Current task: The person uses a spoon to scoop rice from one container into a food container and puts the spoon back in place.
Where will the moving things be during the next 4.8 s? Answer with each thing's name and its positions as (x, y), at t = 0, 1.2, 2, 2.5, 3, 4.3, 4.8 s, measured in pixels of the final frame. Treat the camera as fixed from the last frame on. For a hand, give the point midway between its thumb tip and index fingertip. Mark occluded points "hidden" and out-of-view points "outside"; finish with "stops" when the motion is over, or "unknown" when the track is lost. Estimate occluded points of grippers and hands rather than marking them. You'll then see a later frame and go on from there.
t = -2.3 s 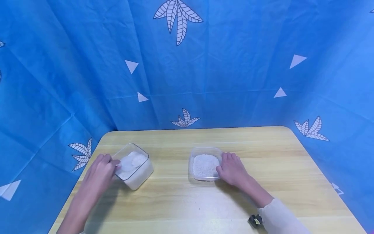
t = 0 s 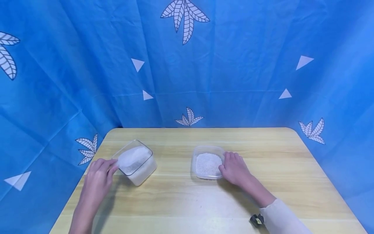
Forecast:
translucent white plastic scoop: (130, 158) (158, 151) (180, 150) (187, 151) (193, 153) (203, 158) (200, 156)
left hand: (113, 165) (142, 156) (166, 153) (174, 153) (180, 152) (186, 153) (185, 152)

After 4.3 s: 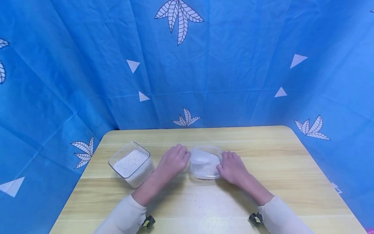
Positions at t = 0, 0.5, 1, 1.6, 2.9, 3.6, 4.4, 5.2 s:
translucent white plastic scoop: (200, 157) (197, 156) (190, 151) (174, 149) (138, 149) (121, 153) (116, 162) (124, 163)
left hand: (183, 153) (183, 152) (174, 151) (158, 151) (120, 155) (102, 158) (100, 164) (115, 160)

